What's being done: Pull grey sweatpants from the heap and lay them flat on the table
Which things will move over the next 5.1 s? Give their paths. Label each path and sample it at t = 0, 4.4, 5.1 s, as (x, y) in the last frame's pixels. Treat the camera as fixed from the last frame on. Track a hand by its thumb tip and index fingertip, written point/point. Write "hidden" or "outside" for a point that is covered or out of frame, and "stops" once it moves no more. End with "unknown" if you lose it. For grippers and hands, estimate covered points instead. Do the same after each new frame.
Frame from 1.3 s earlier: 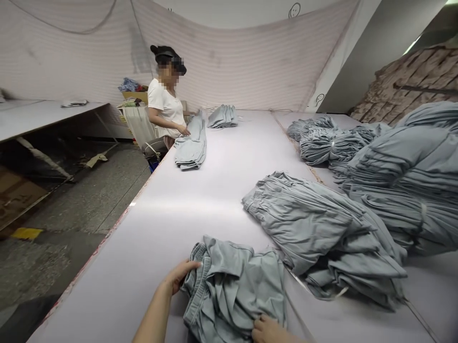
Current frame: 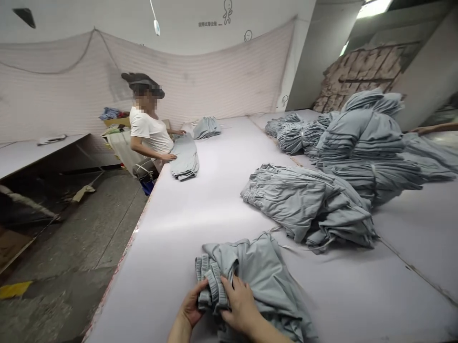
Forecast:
grey sweatpants: hidden (287, 189) (255, 204)
left hand: (212, 280)/(213, 278) (273, 169)/(273, 171) (237, 213)/(236, 207)
right hand: (224, 318)/(221, 279) (312, 192)/(308, 194) (282, 195)/(271, 186)

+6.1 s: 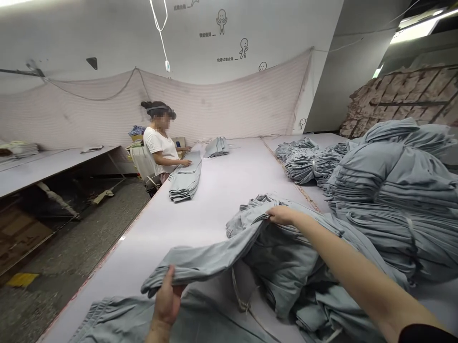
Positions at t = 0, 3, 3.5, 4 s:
grey sweatpants: (225, 252) outside (277, 333) (277, 333)

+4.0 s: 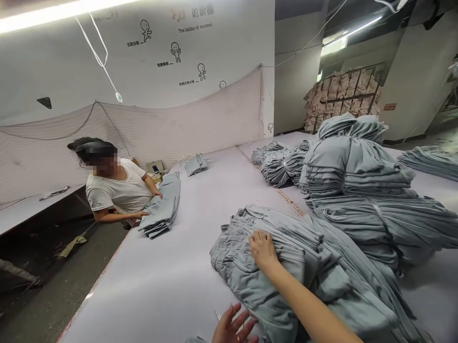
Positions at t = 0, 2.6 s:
grey sweatpants: (258, 267) outside
left hand: (233, 305)/(237, 306) outside

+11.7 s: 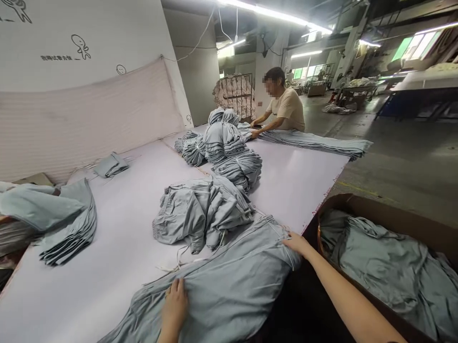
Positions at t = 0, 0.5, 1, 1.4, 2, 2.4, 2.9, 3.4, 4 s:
grey sweatpants: (218, 291) (221, 279) (200, 278) (136, 287) stops
grey sweatpants: hidden hidden (184, 223) (182, 225) (173, 247) (171, 256) (186, 246) (182, 252) (163, 296)
left hand: (180, 295)/(181, 281) (164, 297)/(169, 286) (171, 285)/(171, 271) (169, 247)/(173, 250) (151, 256)/(159, 252) (154, 259)/(160, 257) (195, 254)/(189, 251) (149, 257)/(149, 258) outside

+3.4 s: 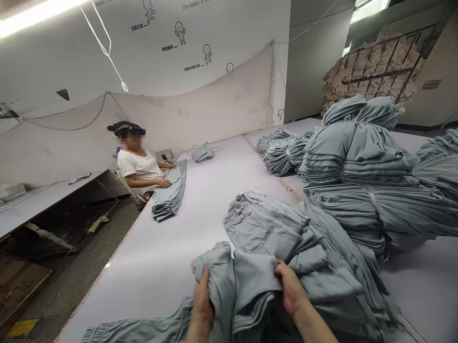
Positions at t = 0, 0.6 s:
grey sweatpants: (240, 286) outside
left hand: (207, 268)/(207, 264) outside/(96, 329)
right hand: (271, 269)/(263, 265) (293, 304)/(291, 284)

